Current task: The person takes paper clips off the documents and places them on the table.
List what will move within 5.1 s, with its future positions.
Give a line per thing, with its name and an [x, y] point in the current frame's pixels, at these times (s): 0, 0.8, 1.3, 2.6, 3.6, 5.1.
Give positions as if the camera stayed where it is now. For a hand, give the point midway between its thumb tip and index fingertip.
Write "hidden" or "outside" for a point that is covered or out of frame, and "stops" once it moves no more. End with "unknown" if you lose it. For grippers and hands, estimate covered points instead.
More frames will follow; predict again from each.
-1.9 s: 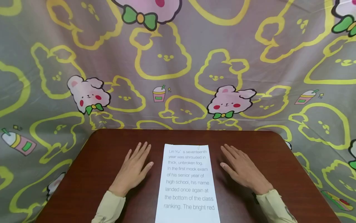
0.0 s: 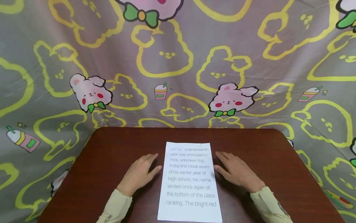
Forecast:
stack of printed white sheets: [189, 178] [189, 178] [189, 178] [189, 178] [191, 178] [189, 168]
yellow paper clip: [200, 145] [200, 145] [200, 145] [200, 144] [197, 141] [206, 129]
left hand: [158, 161] [163, 165] [161, 167] [165, 172] [165, 171] [163, 160]
right hand: [216, 160] [212, 164] [215, 166] [210, 167] [213, 162] [214, 154]

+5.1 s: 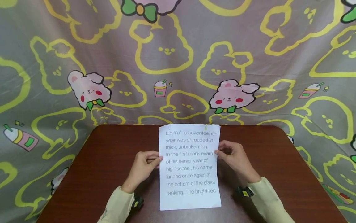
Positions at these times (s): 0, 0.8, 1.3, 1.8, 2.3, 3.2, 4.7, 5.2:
yellow paper clip: [206, 127] [207, 127] [209, 128] [209, 127] [209, 129] [209, 129] [215, 127] [218, 125]
right hand: [214, 152] [218, 137] [214, 129] [208, 129] [208, 131] [209, 131] [214, 129] [217, 126]

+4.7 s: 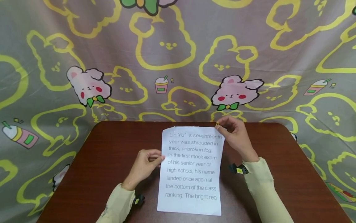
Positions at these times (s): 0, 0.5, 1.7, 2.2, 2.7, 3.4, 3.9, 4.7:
stack of printed white sheets: [191, 168] [189, 168] [187, 163] stops
yellow paper clip: [217, 125] [221, 123] [226, 124] [228, 129] [229, 133] [229, 139] [229, 144] [229, 151]
pale pink paper clip: [174, 129] [172, 128] [169, 125] stops
right hand: [217, 126] [220, 124] [225, 125] [227, 130] [229, 134] [229, 138] [229, 144] [230, 151]

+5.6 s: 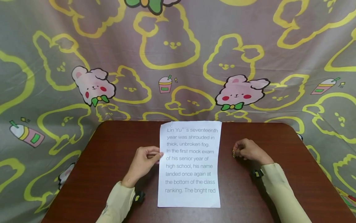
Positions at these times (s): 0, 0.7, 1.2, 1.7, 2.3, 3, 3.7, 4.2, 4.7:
right hand: [236, 154] [236, 154] [237, 153] [234, 139] [230, 134] [225, 133] [215, 131] [209, 128] [203, 126]

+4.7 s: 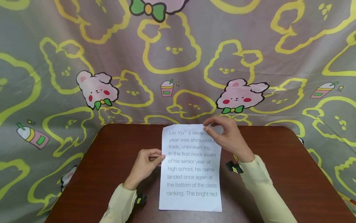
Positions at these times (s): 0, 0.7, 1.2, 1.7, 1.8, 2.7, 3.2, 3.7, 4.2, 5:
pale pink paper clip: [174, 127] [175, 127] [175, 127] [175, 127] [175, 127] [177, 128] [178, 128] [180, 125] [186, 119] [206, 120]
right hand: [204, 128] [193, 125] [186, 125] [180, 128] [179, 128] [175, 130] [175, 131] [177, 129] [182, 123] [203, 123]

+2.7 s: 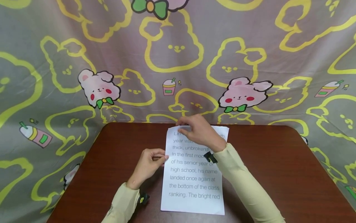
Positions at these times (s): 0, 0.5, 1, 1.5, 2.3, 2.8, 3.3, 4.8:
stack of printed white sheets: [195, 168] [195, 169] [195, 169] [194, 167] [190, 163] [188, 161] stops
pale pink paper clip: [179, 127] [180, 127] [182, 125] [188, 118] [209, 119] [217, 125] [224, 133] [225, 143]
left hand: [168, 157] [169, 157] [169, 157] [168, 156] [164, 154] [163, 153] stops
right hand: [176, 129] [177, 130] [178, 128] [184, 122] [205, 122] [215, 126] [222, 134] [224, 144]

